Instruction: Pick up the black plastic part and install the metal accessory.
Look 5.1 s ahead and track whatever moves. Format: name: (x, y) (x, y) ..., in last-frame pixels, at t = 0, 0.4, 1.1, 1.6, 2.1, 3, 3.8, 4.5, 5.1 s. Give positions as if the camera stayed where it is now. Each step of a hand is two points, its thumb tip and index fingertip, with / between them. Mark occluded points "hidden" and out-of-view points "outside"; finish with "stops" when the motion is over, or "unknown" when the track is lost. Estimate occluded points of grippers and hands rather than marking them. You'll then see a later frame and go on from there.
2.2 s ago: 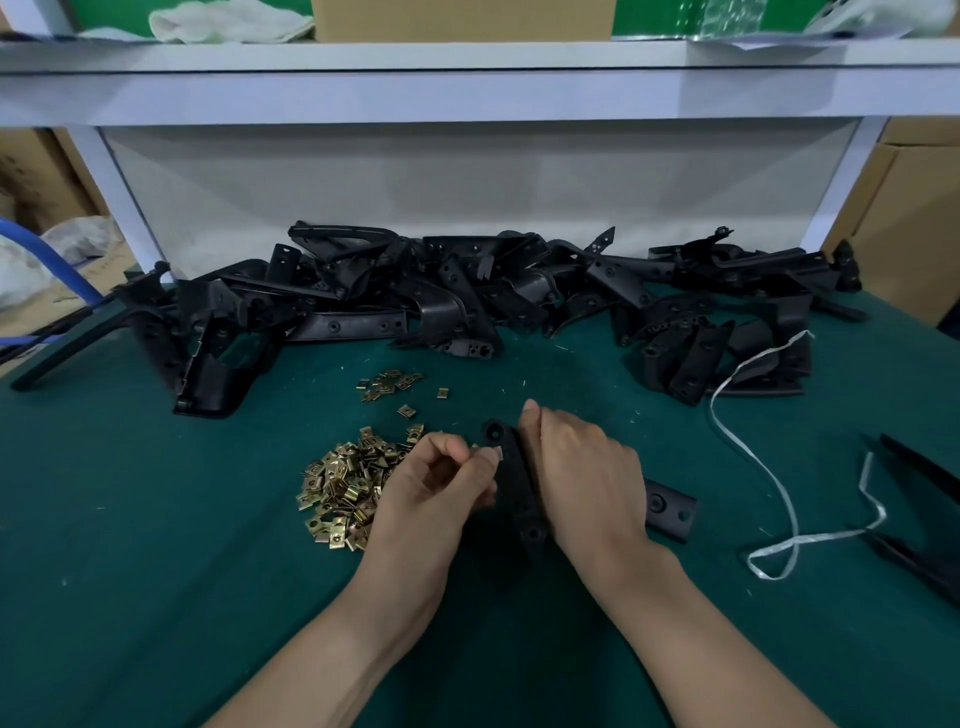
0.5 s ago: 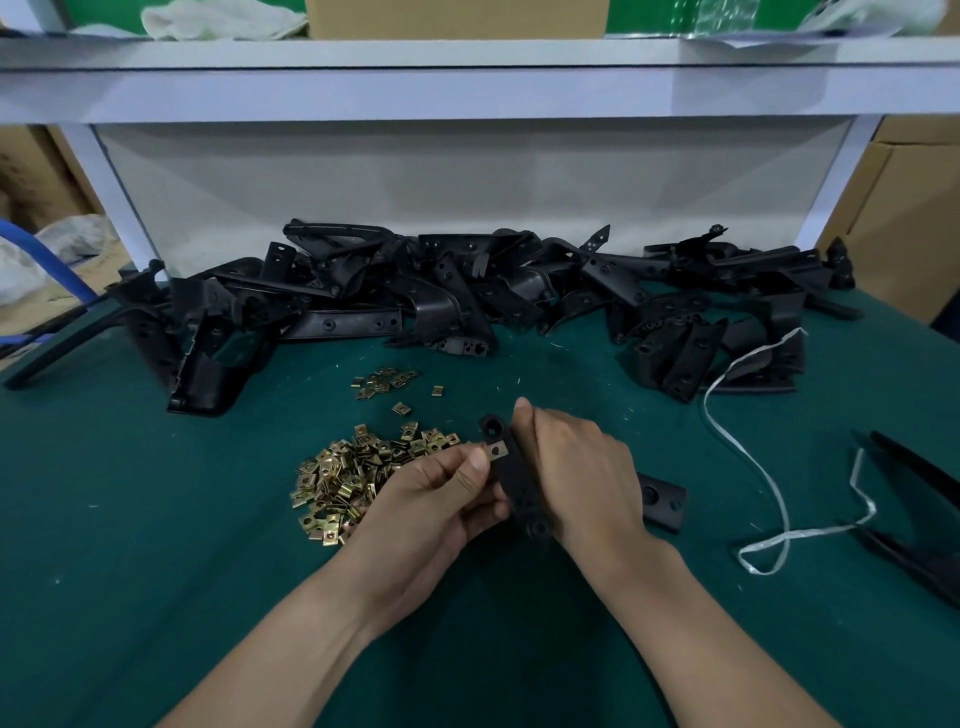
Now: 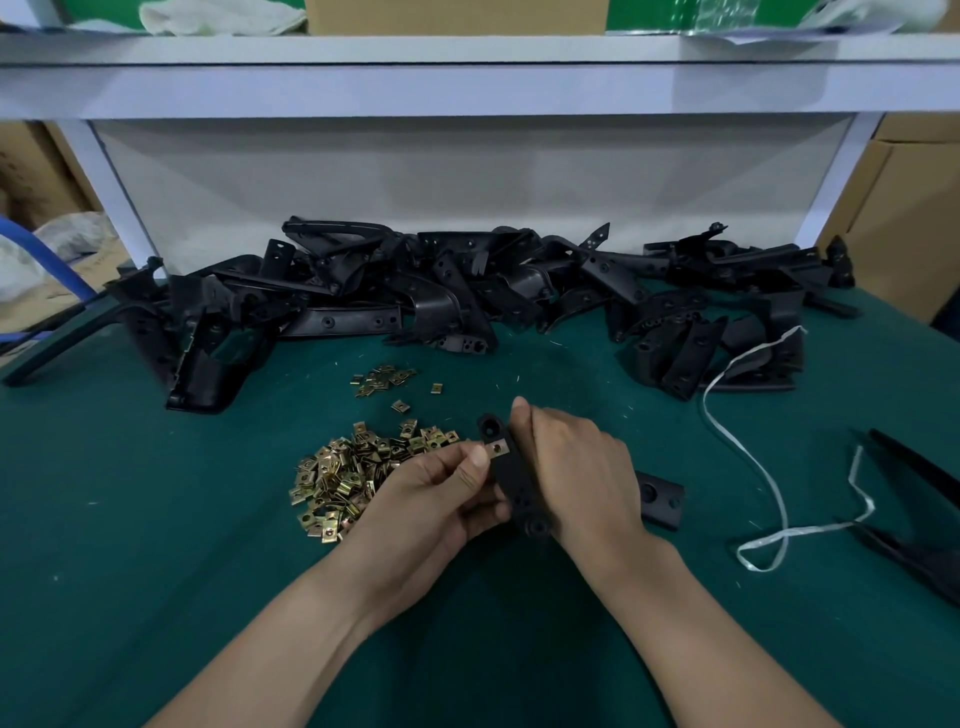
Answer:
black plastic bracket: (522, 480) (521, 483) (529, 476) (530, 469) (529, 469) (530, 468) (529, 468) (530, 469) (522, 535)
brass metal clip: (498, 447) (497, 450) (507, 446) (510, 441) (508, 439) (513, 436) (510, 439) (509, 440) (487, 525)
brass metal clip: hidden hidden hidden hidden hidden hidden hidden (411, 414) (432, 427)
left hand: (489, 450)/(519, 456) (489, 451)/(516, 457) (490, 447)/(517, 448) (456, 459)/(411, 416) (419, 361)/(378, 351) (406, 428)/(413, 415) (424, 418)/(421, 414) (408, 423)/(417, 406) (428, 437)/(446, 413)
right hand: (515, 399)/(530, 448) (514, 399)/(528, 450) (532, 403)/(544, 429) (537, 399)/(557, 442) (541, 409)/(550, 430) (544, 405)/(554, 435) (537, 407)/(552, 443) (530, 413)/(550, 439) (469, 434)/(464, 411)

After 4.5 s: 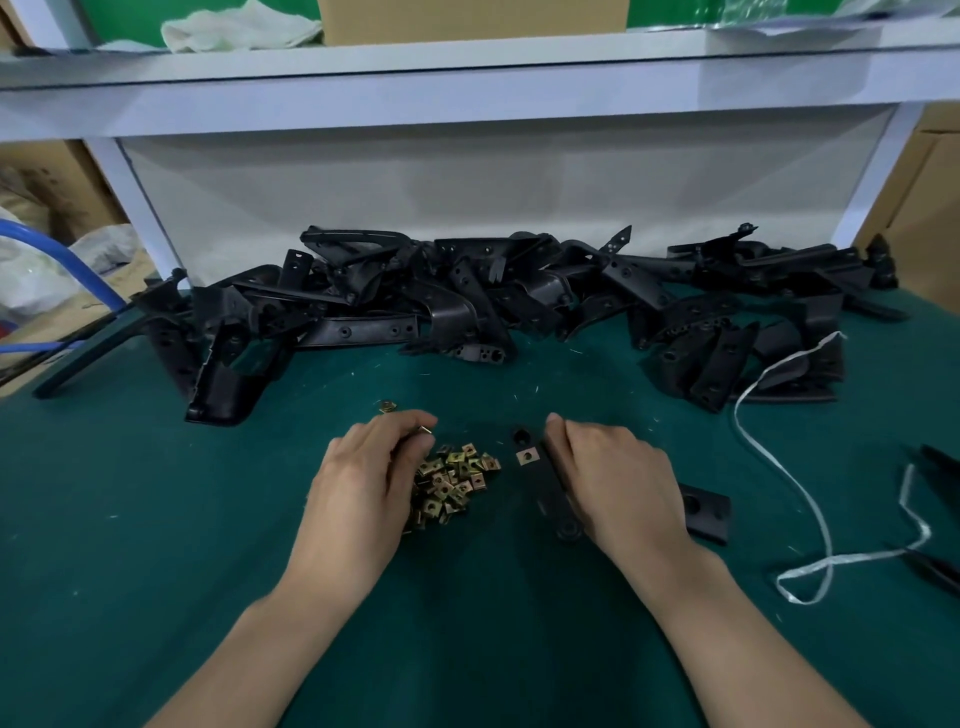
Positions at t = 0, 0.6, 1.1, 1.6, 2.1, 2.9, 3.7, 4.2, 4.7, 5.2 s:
black plastic bracket: (550, 486) (542, 559) (542, 559) (544, 513) (576, 475) (569, 480) (574, 474) (561, 474) stops
brass metal clip: (528, 456) (505, 550) (505, 550) (513, 484) (554, 443) (545, 451) (549, 442) (539, 441) stops
brass metal clip: (426, 429) (448, 443) (466, 455) hidden hidden hidden hidden (539, 493) (541, 498) (543, 501)
left hand: (423, 439)/(433, 421) (444, 453)/(462, 428) (455, 463)/(472, 423) (430, 432)/(460, 430) (473, 466)/(490, 453) (467, 452)/(498, 482) (504, 480)/(513, 467) (531, 505)/(540, 486) (532, 505)/(540, 496) (535, 505)/(541, 494)
right hand: (550, 427)/(571, 454) (486, 452)/(481, 426) (469, 471)/(463, 450) (526, 421)/(530, 424) (583, 386)/(603, 462) (575, 400)/(598, 467) (581, 393)/(603, 461) (567, 392)/(582, 450) (567, 390)/(582, 455) (572, 397)/(581, 431)

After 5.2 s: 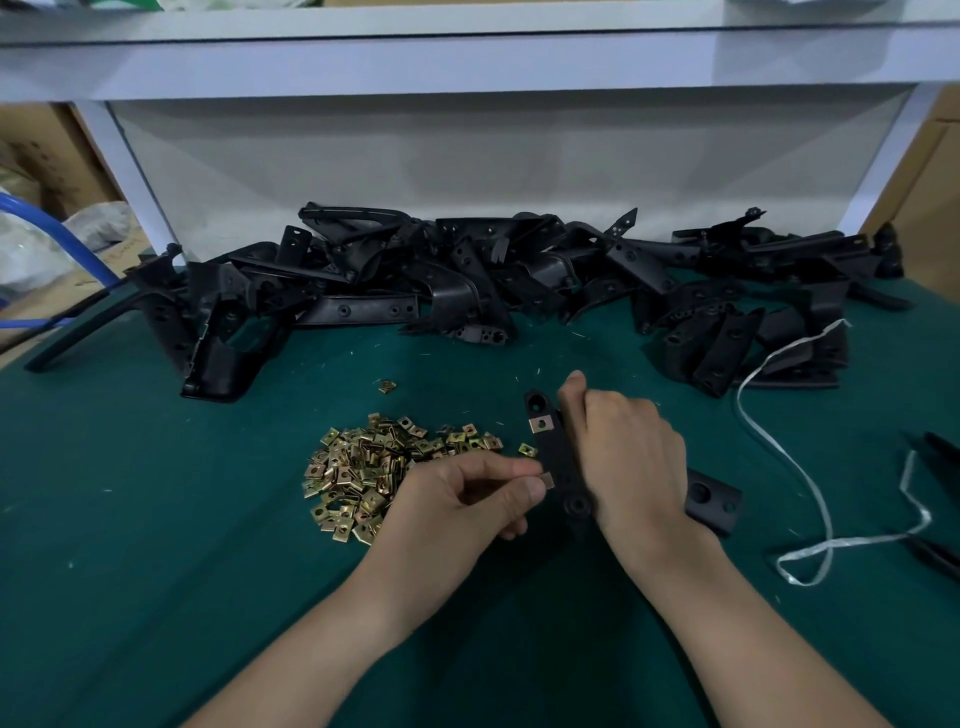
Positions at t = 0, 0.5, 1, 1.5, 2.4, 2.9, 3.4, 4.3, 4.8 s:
black plastic bracket: (562, 458) (558, 459) (554, 453) (550, 459) (548, 462) (542, 466) (545, 463) (542, 473) (543, 462)
brass metal clip: (542, 423) (536, 425) (535, 421) (529, 426) (525, 429) (518, 436) (521, 431) (517, 442) (522, 432)
left hand: (537, 484)/(544, 473) (543, 488)/(546, 473) (525, 486)/(542, 475) (525, 492)/(547, 497) (522, 485)/(543, 516) (524, 489)/(542, 524) (528, 483)/(545, 518) (527, 499)/(533, 523) (526, 487)/(537, 524)
right hand: (576, 378)/(583, 413) (577, 375)/(590, 441) (568, 375)/(579, 442) (557, 374)/(569, 440) (551, 376)/(566, 444) (541, 383)/(559, 436) (552, 381)/(566, 433) (551, 385)/(567, 452) (559, 382)/(573, 441)

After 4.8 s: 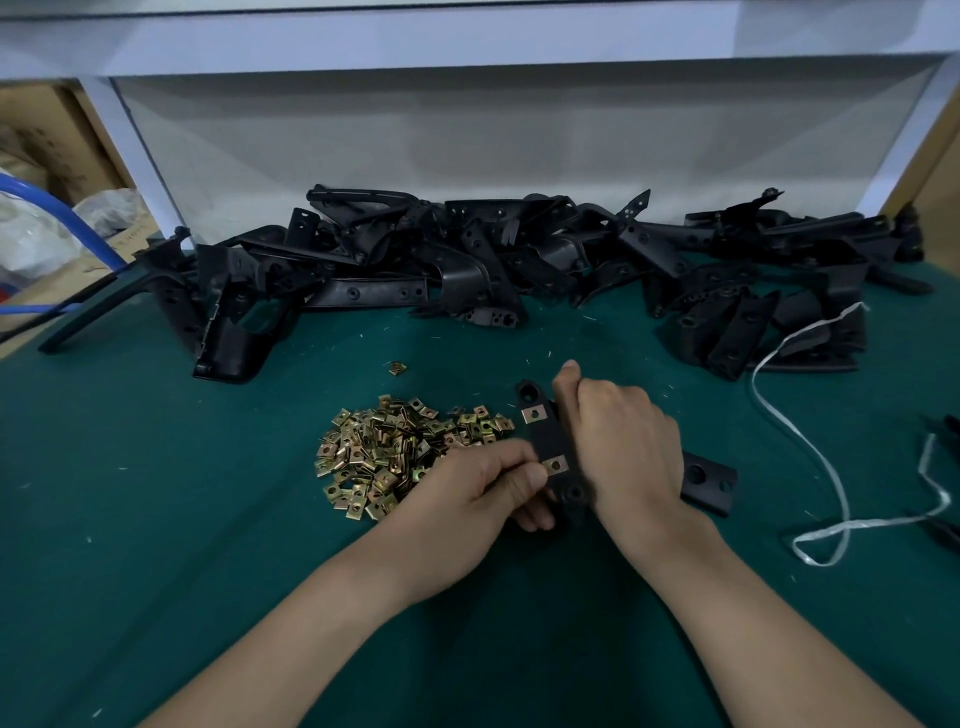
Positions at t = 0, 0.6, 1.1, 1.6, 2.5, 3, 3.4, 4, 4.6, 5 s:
black plastic bracket: (555, 443) (555, 443) (553, 435) (555, 429) (546, 457) (534, 448) (536, 449) (560, 435) (572, 434) (570, 434)
brass metal clip: (534, 413) (534, 413) (533, 407) (536, 399) (524, 423) (515, 415) (518, 418) (539, 409) (554, 406) (552, 405)
brass metal clip: (555, 465) (555, 465) hidden hidden (541, 479) (528, 470) (535, 471) (559, 461) (571, 458) (568, 457)
left hand: (539, 466)/(551, 503) (540, 449)/(554, 488) (560, 452)/(552, 484) (557, 440)/(554, 478) (522, 420)/(529, 451) (508, 406)/(520, 444) (501, 401)/(527, 451) (544, 428)/(540, 487) (603, 486)/(551, 518) (599, 483)/(540, 516)
right hand: (572, 363)/(586, 422) (577, 362)/(592, 416) (584, 363)/(596, 421) (583, 354)/(591, 427) (561, 369)/(576, 439) (545, 370)/(569, 436) (551, 369)/(569, 440) (578, 357)/(590, 429) (598, 355)/(602, 426) (595, 359)/(606, 430)

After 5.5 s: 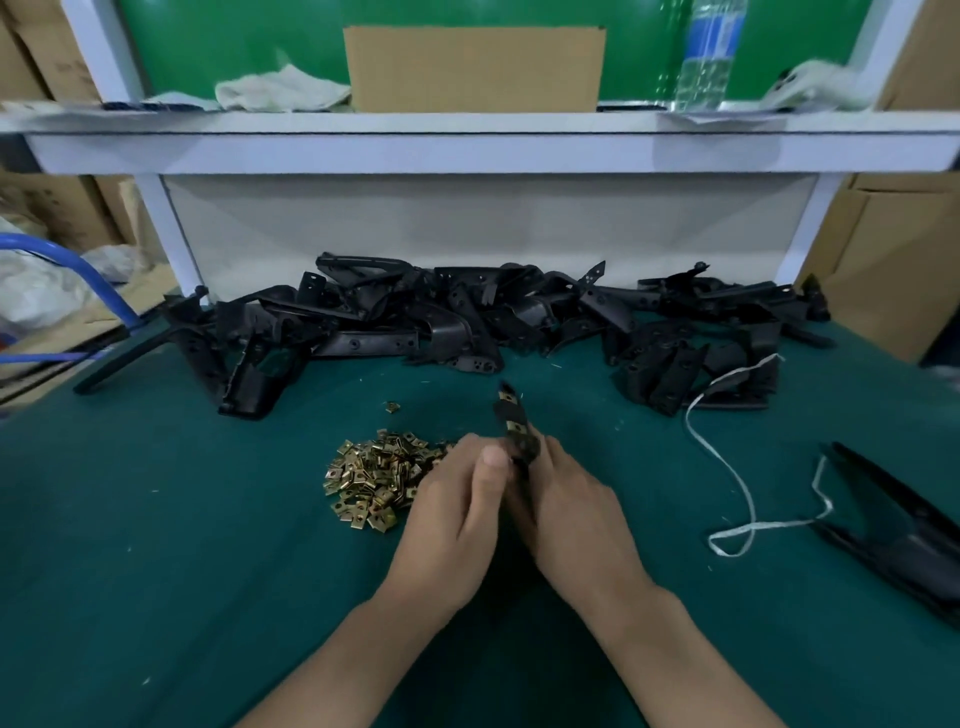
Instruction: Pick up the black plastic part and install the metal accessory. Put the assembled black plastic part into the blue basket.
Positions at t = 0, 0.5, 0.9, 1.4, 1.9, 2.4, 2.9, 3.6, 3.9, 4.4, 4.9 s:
black plastic bracket: (519, 443) (501, 475) (499, 483) (522, 513) (531, 512) (546, 392) (517, 389) (608, 458) outside hidden hidden
brass metal clip: (509, 398) (476, 419) (471, 432) (477, 443) (485, 449) (503, 454) (481, 442) hidden hidden hidden hidden
brass metal clip: (516, 428) (518, 415) (513, 426) (520, 442) (528, 447) (545, 461) (525, 443) (552, 483) (875, 629) hidden hidden
left hand: (502, 442)/(531, 467) (462, 471)/(440, 384) (455, 475)/(476, 420) (443, 489)/(480, 433) (454, 486)/(486, 437) (502, 465)/(505, 423) (477, 450)/(481, 415) (505, 458)/(508, 432) (810, 556)/(835, 544) outside (634, 543)/(606, 481)
right hand: (499, 474)/(507, 437) (506, 440)/(494, 493) (499, 452)/(488, 503) (521, 477)/(516, 419) (523, 463)/(517, 437) (551, 429)/(551, 477) (523, 457)/(524, 430) (550, 500)/(564, 476) (872, 655)/(912, 632) unknown

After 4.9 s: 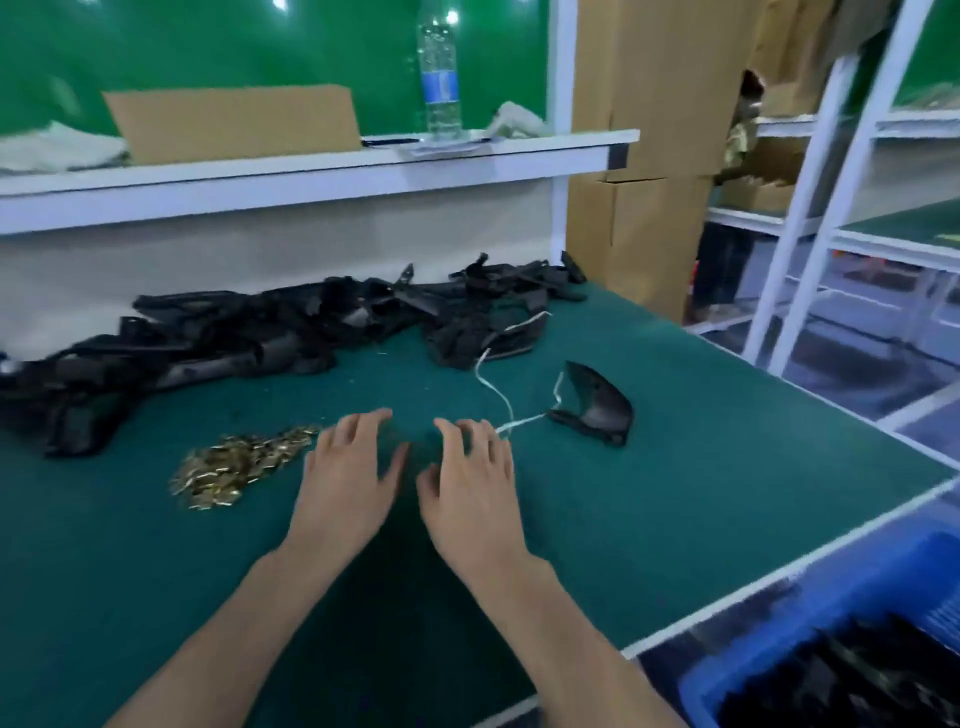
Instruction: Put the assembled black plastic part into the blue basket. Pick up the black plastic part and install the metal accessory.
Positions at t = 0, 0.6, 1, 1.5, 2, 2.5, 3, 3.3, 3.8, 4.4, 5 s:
black plastic bracket: (82, 420) (82, 420) (84, 408) (128, 357) (241, 427) (300, 409) (316, 418) (314, 426) (310, 435) (311, 433) (314, 423)
pile of brass metal clips: (237, 465) (209, 459) (194, 466) (234, 427) stops
left hand: (402, 448)/(384, 416) (210, 457)/(190, 425) (83, 435)/(64, 428) (84, 374)/(57, 343) (220, 422)/(225, 386) (281, 440)/(252, 405) (279, 446)/(271, 440) (257, 422)/(251, 423) (243, 416)/(242, 418) (247, 392)/(253, 370) (255, 413)/(265, 388)
right hand: (430, 463)/(443, 414) (229, 431)/(254, 407) (207, 441)/(212, 431) (290, 365)/(279, 357) (304, 343)/(278, 350) (277, 367)/(280, 379) (328, 380)/(340, 409) (323, 394)/(338, 414) (309, 399)/(330, 418) (312, 401)/(332, 420) (318, 394)/(339, 414)

